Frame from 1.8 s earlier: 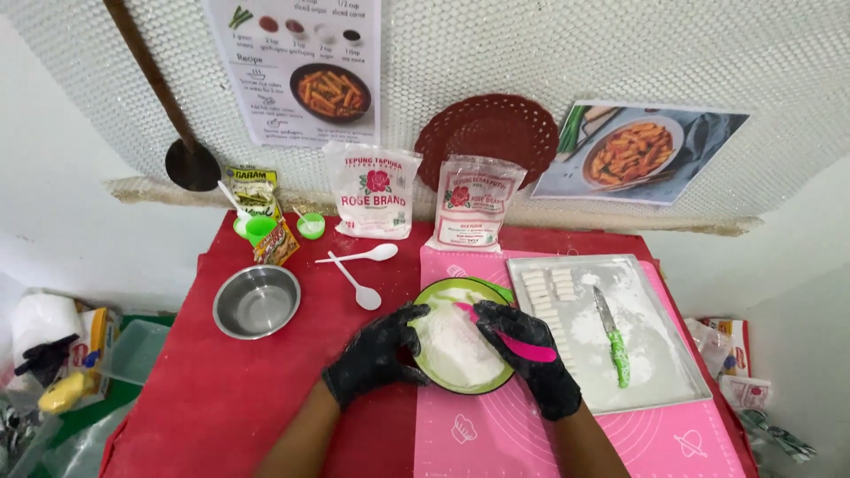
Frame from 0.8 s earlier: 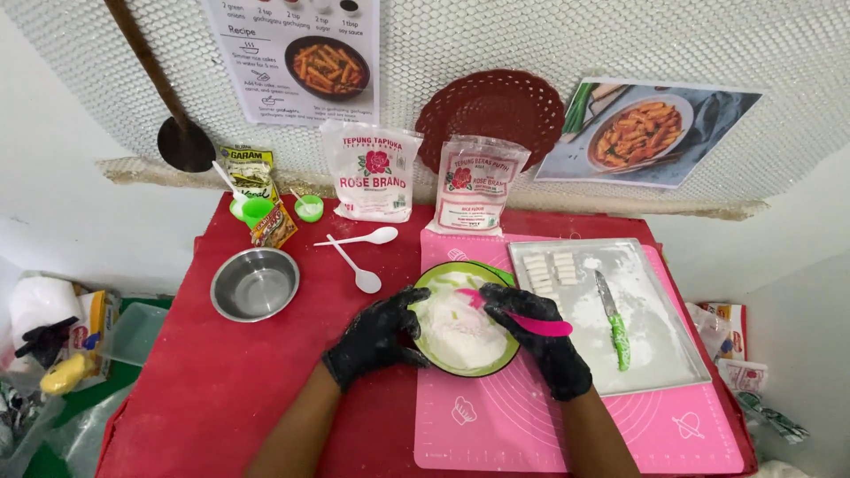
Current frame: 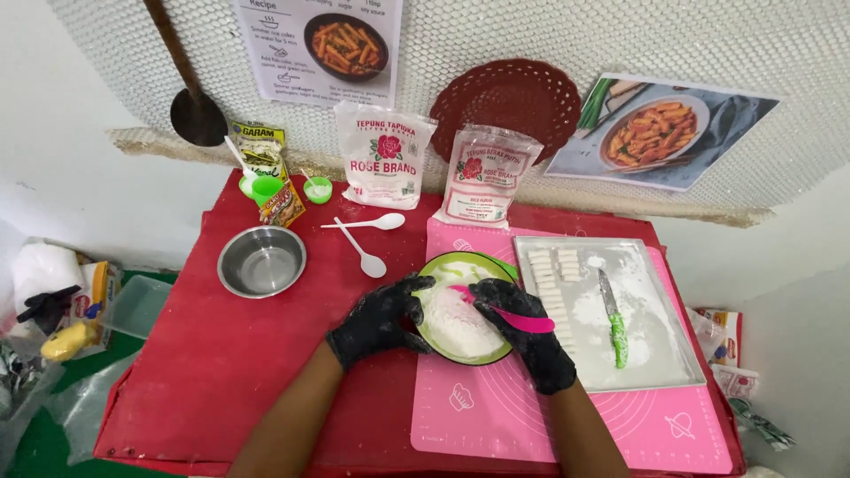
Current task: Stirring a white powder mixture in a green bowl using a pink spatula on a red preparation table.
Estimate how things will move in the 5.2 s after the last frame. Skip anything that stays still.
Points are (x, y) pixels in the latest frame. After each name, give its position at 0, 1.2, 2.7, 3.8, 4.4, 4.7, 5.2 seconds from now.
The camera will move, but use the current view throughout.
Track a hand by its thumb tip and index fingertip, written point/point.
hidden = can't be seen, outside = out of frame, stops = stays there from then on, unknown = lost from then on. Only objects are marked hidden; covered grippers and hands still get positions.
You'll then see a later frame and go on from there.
left hand: (432, 353)/(436, 281) (432, 351)/(435, 284) (432, 353)/(436, 284) (434, 351)/(436, 289) (439, 354)/(440, 301) (436, 353)/(439, 290) (437, 351)/(430, 314)
right hand: (504, 293)/(492, 279) (471, 309)/(470, 287) (495, 300)/(482, 290) (486, 288)/(472, 275) (485, 310)/(471, 299) (491, 295)/(482, 275) (487, 319)/(480, 313)

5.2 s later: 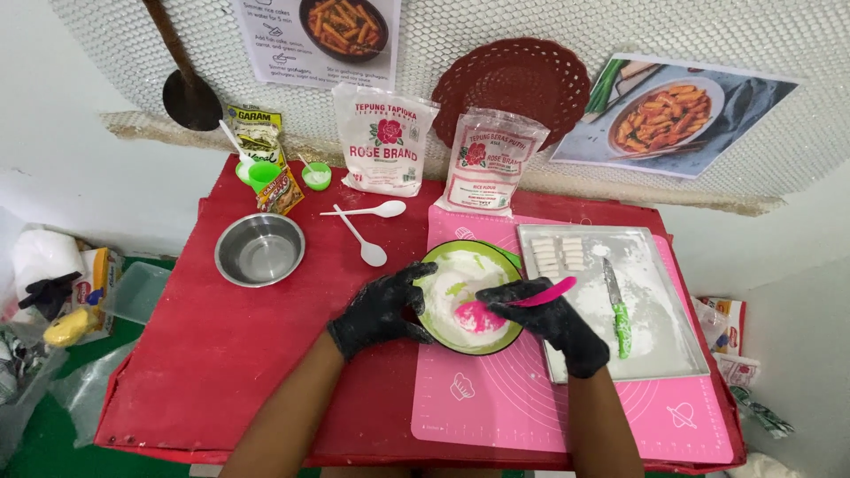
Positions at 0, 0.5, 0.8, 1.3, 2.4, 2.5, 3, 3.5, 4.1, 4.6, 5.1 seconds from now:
pink spatula: (514, 304) (513, 294) (517, 290) (512, 295) (502, 292) (487, 302) (480, 305) (500, 293) (496, 305) (503, 301) (509, 298)
left hand: (436, 340)/(430, 303) (431, 343)/(436, 274) (433, 342)/(437, 271) (434, 343)/(439, 285) (433, 340)/(433, 287) (433, 340)/(425, 309) (436, 341)/(432, 300) (435, 342)/(438, 275) (436, 344)/(435, 297) (434, 346)/(438, 281) (434, 342)/(439, 278)
right hand: (487, 309)/(480, 302) (487, 300)/(479, 288) (490, 294)/(484, 279) (485, 295)/(480, 286) (479, 292)/(475, 277) (463, 298)/(460, 288) (467, 292)/(464, 279) (471, 288)/(469, 275) (467, 301)/(465, 284) (473, 302)/(469, 289) (476, 299)/(474, 283)

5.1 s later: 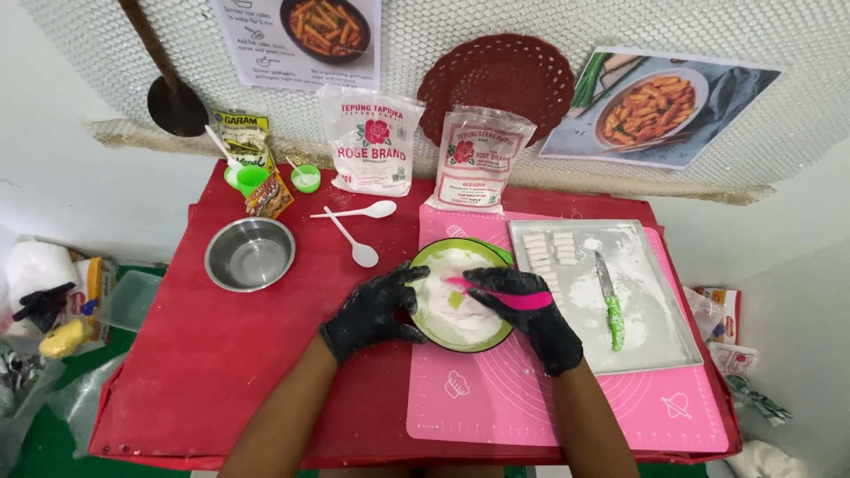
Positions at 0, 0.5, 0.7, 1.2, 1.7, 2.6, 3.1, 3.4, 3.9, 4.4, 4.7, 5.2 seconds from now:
pink spatula: (498, 295) (514, 281) (515, 280) (521, 284) (520, 282) (525, 293) (527, 291) (526, 291) (527, 291) (529, 291) (525, 286) (507, 283)
left hand: (426, 342)/(428, 277) (428, 340)/(413, 309) (430, 343)/(411, 313) (437, 344)/(419, 315) (416, 293)/(401, 272) (407, 294)/(393, 272) (405, 290)/(391, 275) (405, 295)/(392, 276) (401, 291)/(387, 275) (405, 292)/(393, 282) (409, 288)/(395, 273) (397, 304)/(405, 264)
right hand: (466, 297)/(463, 281) (487, 267)/(488, 258) (492, 264)/(489, 255) (495, 275)/(494, 259) (494, 278)/(492, 262) (523, 278)/(508, 254) (518, 278)/(502, 259) (515, 281)/(501, 261) (510, 284)/(499, 265) (505, 283)/(497, 264) (496, 275)/(503, 260) (489, 271)/(491, 263)

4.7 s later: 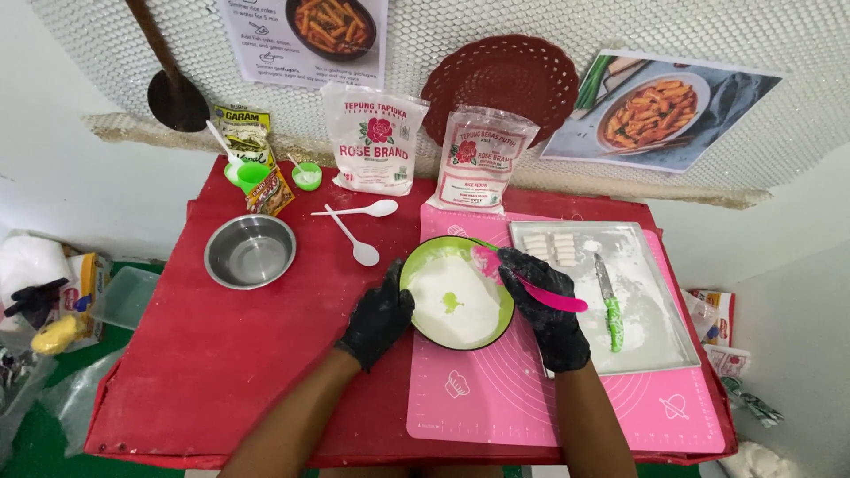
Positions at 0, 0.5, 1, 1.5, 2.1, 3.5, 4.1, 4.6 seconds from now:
pink spatula: (529, 287) (511, 284) (520, 279) (507, 274) (505, 275) (521, 278) (510, 283) (510, 283)
green bowl of white powder: (457, 292) (457, 294) (468, 296) (465, 295) (464, 295) (469, 305) (470, 308) (472, 296)
left hand: (411, 287)/(398, 273) (400, 304)/(409, 264) (443, 351)/(428, 326) (425, 337)/(414, 305) (427, 338)/(416, 305) (427, 346)/(418, 310) (427, 348)/(420, 310) (445, 346)/(430, 312)
right hand: (500, 276)/(507, 261) (493, 272)/(495, 264) (506, 268)/(507, 259) (490, 280)/(494, 266) (490, 276)/(492, 263) (488, 268)/(490, 252) (475, 273)/(476, 252) (492, 277)/(494, 267)

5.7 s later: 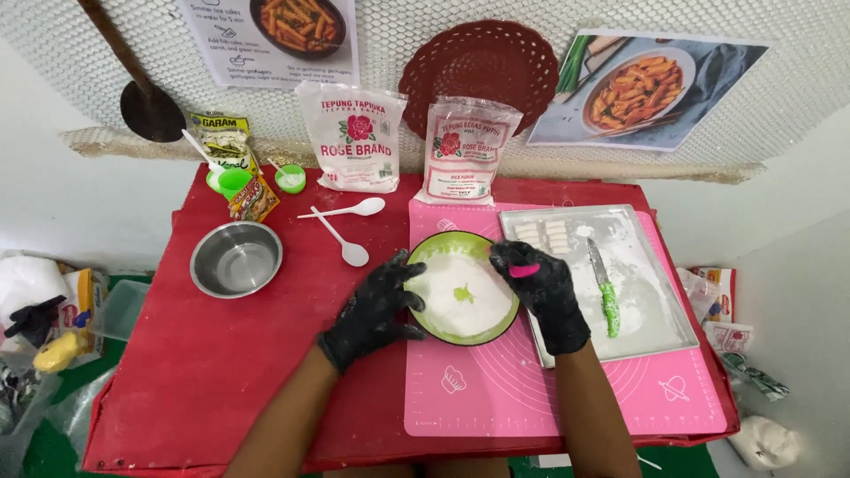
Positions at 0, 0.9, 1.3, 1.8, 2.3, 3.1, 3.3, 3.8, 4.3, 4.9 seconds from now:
pink spatula: (515, 271) (510, 271) (502, 271) (509, 274) (502, 276) (493, 281) (488, 283) (497, 281) (506, 275) (509, 276)
green bowl of white powder: (462, 288) (456, 284) (446, 277) (449, 281) (456, 299) (455, 307) (455, 309) (458, 309) (458, 306) (463, 299)
left hand: (426, 336)/(419, 311) (426, 337)/(420, 304) (425, 333)/(418, 310) (414, 326)/(410, 289) (413, 339)/(413, 290) (414, 343)/(416, 271) (414, 346)/(419, 278) (416, 347)/(415, 308) (421, 351)/(412, 316) (433, 351)/(413, 324)
right hand: (491, 266)/(492, 254) (487, 260)/(486, 246) (481, 260)/(485, 241) (476, 260)/(479, 242) (482, 265)/(478, 247) (476, 254)/(464, 242) (476, 261)/(463, 250) (473, 259)/(460, 242) (478, 268)/(479, 252) (484, 272)/(484, 259)

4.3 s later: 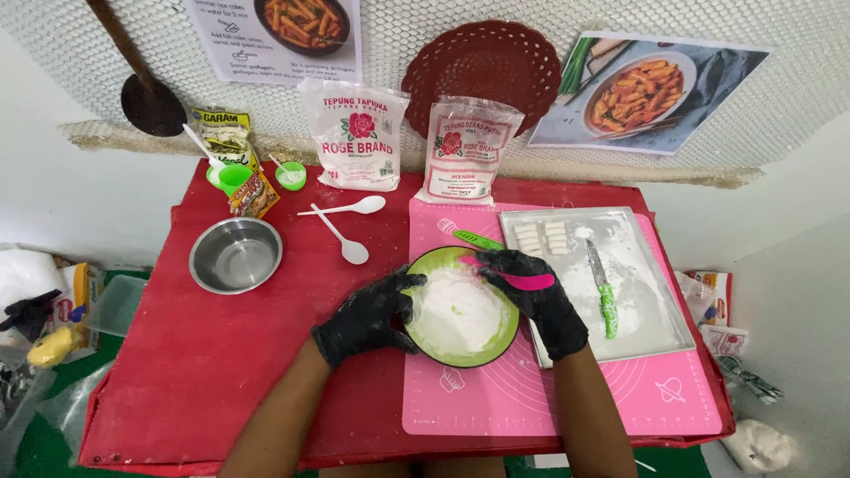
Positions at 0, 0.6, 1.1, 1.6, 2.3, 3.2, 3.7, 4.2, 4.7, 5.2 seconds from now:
pink spatula: (507, 276) (510, 277) (513, 274) (526, 270) (513, 273) (516, 270) (519, 267) stops
green bowl of white powder: (460, 307) (464, 300) (464, 296) (457, 287) (458, 288) (461, 285) stops
left hand: (422, 351)/(413, 316) (433, 351)/(414, 324) (440, 349)/(424, 317) (429, 340)/(420, 322) (422, 332)/(415, 308) (433, 334)/(418, 306) (432, 333)/(417, 306) (430, 329)/(418, 307) (435, 331)/(421, 293) (445, 341)/(424, 316)
right hand: (480, 269)/(480, 253) (485, 273)/(485, 260) (489, 268)/(492, 256) (490, 264)/(491, 252) (489, 264)/(487, 249) (488, 262)/(487, 245) (493, 261)/(491, 244) (502, 257)/(501, 243) (497, 261)/(497, 250) (505, 258)/(503, 249)

